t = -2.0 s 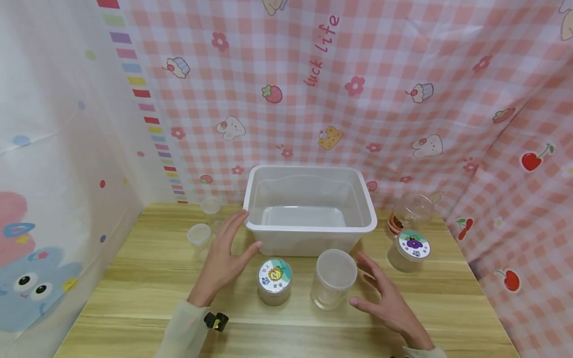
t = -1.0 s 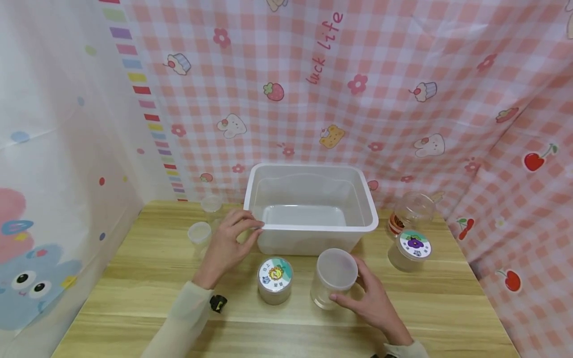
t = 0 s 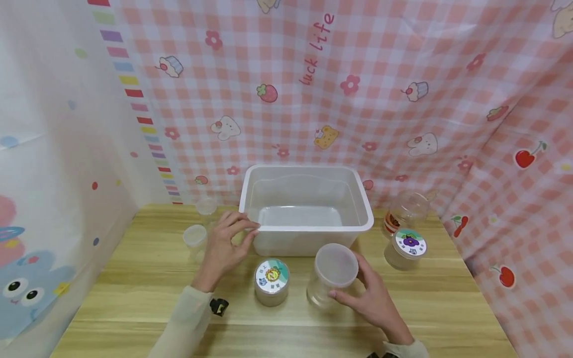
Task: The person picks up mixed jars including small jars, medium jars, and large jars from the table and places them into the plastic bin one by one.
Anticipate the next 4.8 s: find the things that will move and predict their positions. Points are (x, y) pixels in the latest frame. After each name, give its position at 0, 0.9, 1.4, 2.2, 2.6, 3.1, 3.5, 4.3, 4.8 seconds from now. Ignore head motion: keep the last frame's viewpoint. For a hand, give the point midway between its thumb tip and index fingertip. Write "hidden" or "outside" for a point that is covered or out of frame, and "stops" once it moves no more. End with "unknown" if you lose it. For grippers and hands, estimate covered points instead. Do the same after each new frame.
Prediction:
tall clear jar with frosted lid: (333, 275) (339, 262) (348, 253) (365, 229) (365, 215) (358, 200) (347, 195) (288, 212) (288, 212)
right hand: (332, 265) (338, 254) (346, 248) (363, 226) (362, 215) (353, 200) (343, 195) (329, 201) (333, 205)

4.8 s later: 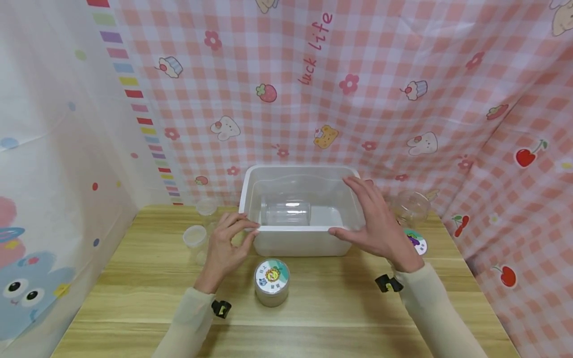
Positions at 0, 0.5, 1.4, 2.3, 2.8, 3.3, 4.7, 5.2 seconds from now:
right hand: (333, 205) (334, 213) (352, 215) (356, 239) (337, 257) (314, 265) (273, 274) (272, 275)

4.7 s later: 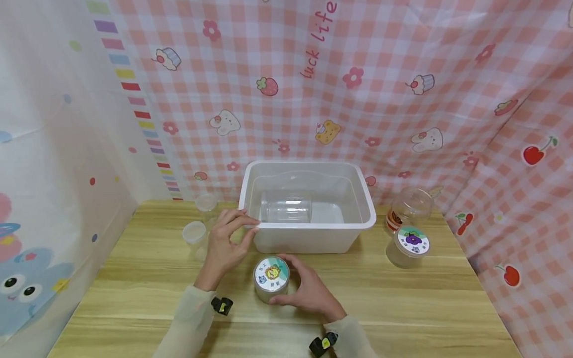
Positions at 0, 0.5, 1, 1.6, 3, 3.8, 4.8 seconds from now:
jar with yellow sunflower lid: (271, 279) (271, 281) (274, 282) (280, 275) (305, 225) (308, 198) (324, 216)
right hand: (273, 272) (272, 272) (276, 273) (282, 268) (305, 221) (306, 196) (301, 197)

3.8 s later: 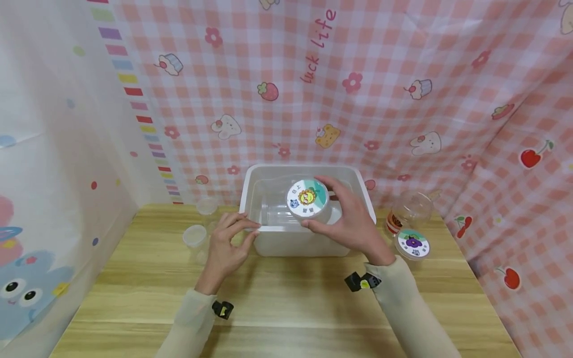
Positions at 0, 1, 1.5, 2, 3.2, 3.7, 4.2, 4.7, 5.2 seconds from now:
jar with yellow sunflower lid: (308, 201) (325, 219) stops
right hand: (306, 199) (301, 200) (319, 198) (340, 201) (390, 214) (405, 223) (411, 232) (405, 239) (405, 239)

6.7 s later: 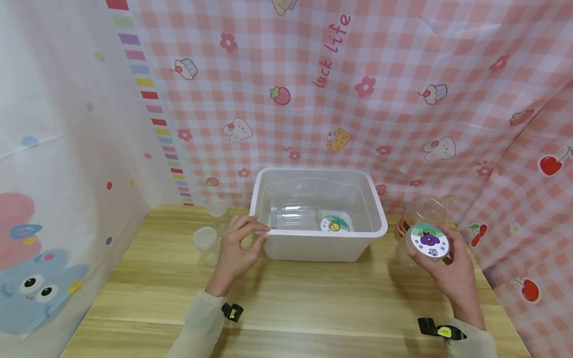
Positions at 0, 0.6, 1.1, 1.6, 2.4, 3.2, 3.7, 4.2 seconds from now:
jar with purple flower lid: (425, 245) (427, 228) (418, 218) (404, 203) (375, 191) (349, 199) hidden hidden
right hand: (419, 235) (420, 219) (411, 208) (394, 195) (363, 188) (349, 192) (356, 181) (378, 177)

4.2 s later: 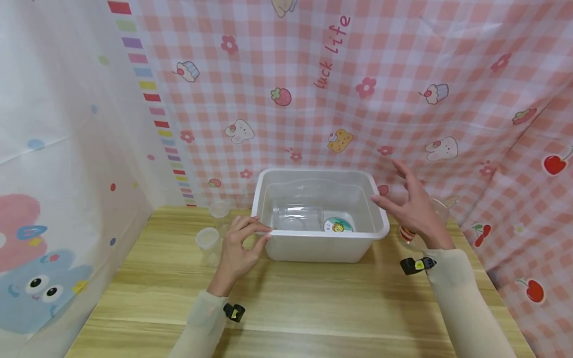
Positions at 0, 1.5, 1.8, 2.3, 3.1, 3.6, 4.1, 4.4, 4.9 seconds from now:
right hand: (379, 177) (433, 187) (434, 194) (432, 204) (421, 213) (421, 215) (420, 215) (419, 212) (417, 207)

